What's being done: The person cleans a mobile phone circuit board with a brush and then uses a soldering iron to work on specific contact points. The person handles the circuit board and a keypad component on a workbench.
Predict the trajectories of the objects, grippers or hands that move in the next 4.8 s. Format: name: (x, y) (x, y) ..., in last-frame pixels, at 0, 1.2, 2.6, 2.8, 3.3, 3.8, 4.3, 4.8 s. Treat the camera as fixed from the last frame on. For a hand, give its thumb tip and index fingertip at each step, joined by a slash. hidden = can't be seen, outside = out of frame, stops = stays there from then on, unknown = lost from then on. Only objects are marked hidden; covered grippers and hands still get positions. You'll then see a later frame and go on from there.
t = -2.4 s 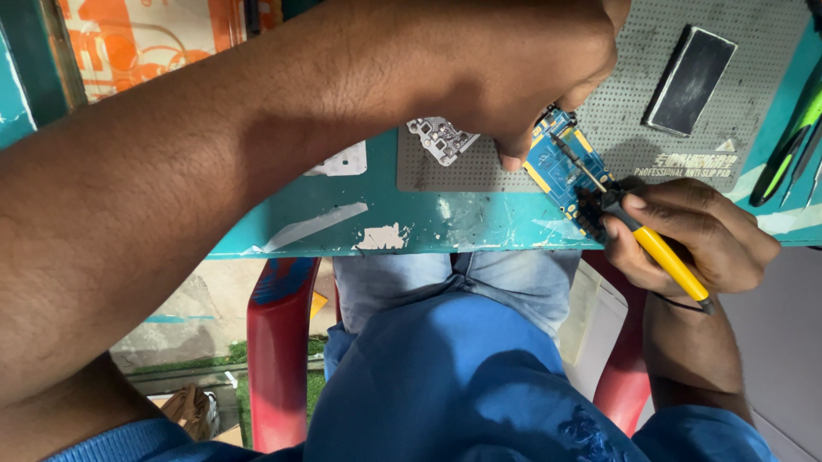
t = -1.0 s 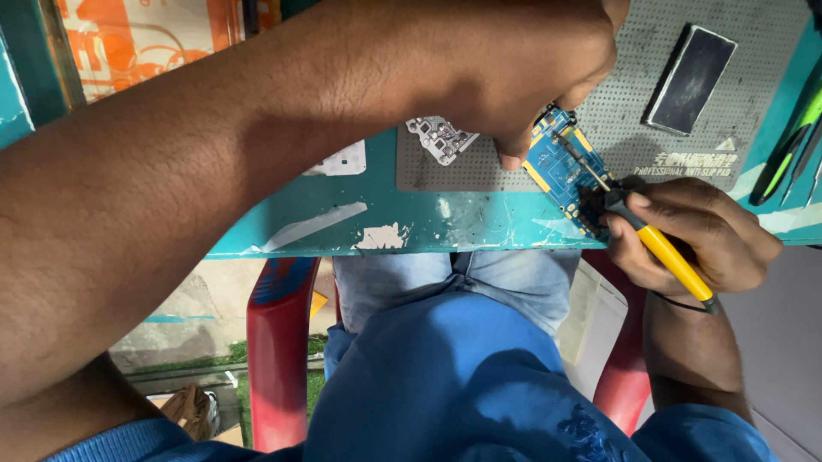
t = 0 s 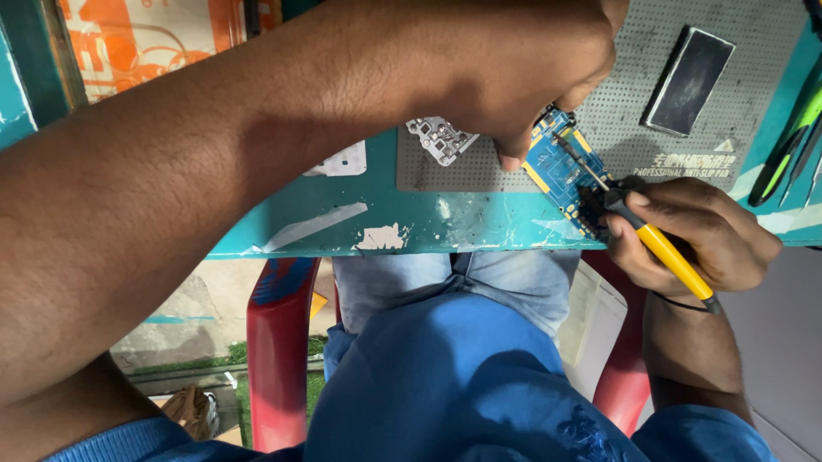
blue phone circuit board: (570, 172) (583, 184) (591, 173) (584, 164) (581, 164) (580, 170) (569, 174) (565, 173)
yellow-handled soldering iron: (645, 230) (687, 222) (670, 243) (692, 246) (682, 239) (652, 231) (635, 229) (632, 225)
left hand: (507, 157)/(544, 100) (502, 164)/(572, 110) (501, 172)/(557, 110) (502, 151)/(567, 96) (514, 159)/(570, 93) (516, 161)/(544, 125) (515, 169)/(533, 126) (509, 167)/(538, 126)
right hand: (611, 206)/(638, 199) (653, 209)/(690, 183) (637, 230)/(670, 208) (661, 235)/(684, 203) (641, 229)/(679, 199) (615, 222)/(648, 193) (597, 219)/(630, 198) (596, 218)/(626, 194)

